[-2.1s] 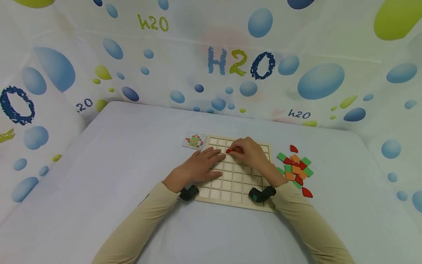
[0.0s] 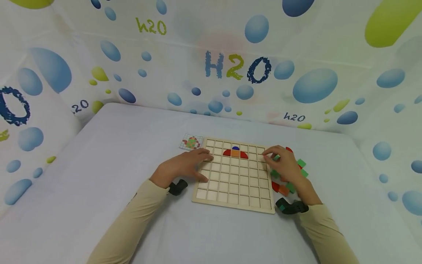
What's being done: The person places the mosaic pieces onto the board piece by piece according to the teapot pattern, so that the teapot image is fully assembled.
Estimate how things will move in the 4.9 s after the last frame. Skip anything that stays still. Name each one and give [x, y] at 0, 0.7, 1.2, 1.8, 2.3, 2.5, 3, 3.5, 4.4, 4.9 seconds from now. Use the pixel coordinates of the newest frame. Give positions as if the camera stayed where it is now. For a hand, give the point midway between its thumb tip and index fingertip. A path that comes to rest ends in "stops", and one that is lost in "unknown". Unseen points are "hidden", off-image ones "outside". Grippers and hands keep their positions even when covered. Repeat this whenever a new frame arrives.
green square mosaic piece: [276, 158] [278, 158] [277, 159] [274, 160] [267, 162] [264, 162] [256, 164] [249, 166] [243, 163] [244, 162]
right hand: [258, 157] [269, 159] [271, 159] [268, 160] [262, 162] [259, 163] [250, 166] [244, 168] [239, 168] [245, 165]

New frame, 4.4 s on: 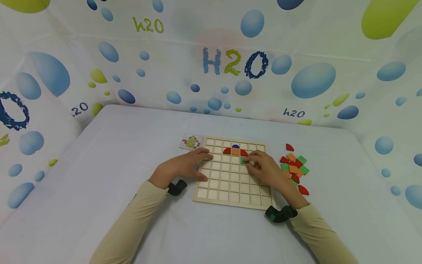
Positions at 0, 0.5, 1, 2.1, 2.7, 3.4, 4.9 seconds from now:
green square mosaic piece: [276, 170] [276, 170] [276, 170] [277, 166] [273, 159] [254, 160] [235, 158]
right hand: [239, 164] [246, 161] [259, 158] [271, 168] [266, 161] [246, 162] [232, 161]

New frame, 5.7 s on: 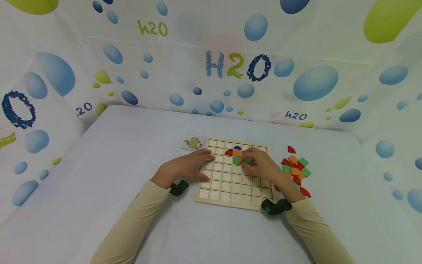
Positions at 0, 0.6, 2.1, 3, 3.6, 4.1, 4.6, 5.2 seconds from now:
green square mosaic piece: [286, 169] hidden [289, 165] [285, 165] [275, 162] [265, 160] [252, 159] [241, 159]
right hand: [237, 164] [254, 166] [284, 167] [279, 166] [269, 164] [259, 162] [246, 161] [233, 162]

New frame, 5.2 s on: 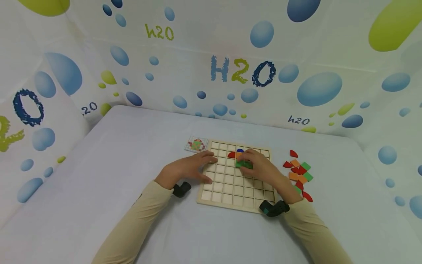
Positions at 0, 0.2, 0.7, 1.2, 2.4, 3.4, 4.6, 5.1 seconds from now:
green square mosaic piece: [241, 164] [235, 164] [230, 161] stops
orange square mosaic piece: [287, 180] [287, 180] [287, 180] [287, 180] hidden [285, 180] [282, 174] [270, 174]
right hand: [233, 166] [229, 165] [227, 165] [228, 164] [257, 168] [278, 179] [275, 175] [263, 176]

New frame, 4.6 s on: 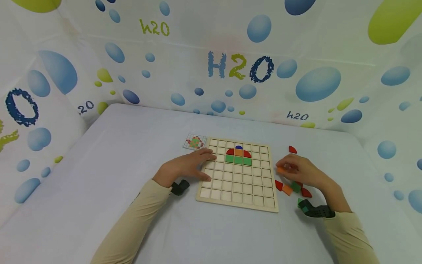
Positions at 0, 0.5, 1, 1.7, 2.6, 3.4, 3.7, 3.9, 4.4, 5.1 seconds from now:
orange square mosaic piece: [281, 170] [269, 171] [260, 172] [250, 171] stops
right hand: [274, 171] [262, 173] [253, 174] [243, 173] [248, 173] [275, 166] [282, 164] [287, 162] [295, 163] [296, 162]

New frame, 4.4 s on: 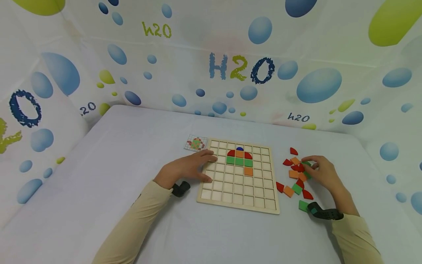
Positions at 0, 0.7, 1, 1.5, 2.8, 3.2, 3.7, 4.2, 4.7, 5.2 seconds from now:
green square mosaic piece: [307, 164] [305, 165] [303, 165] [299, 163] [269, 168] [258, 169] [246, 169] [239, 170] stops
right hand: [296, 164] [298, 164] [298, 162] [295, 159] [263, 165] [253, 167] [241, 167] [235, 168] [234, 173] [239, 173]

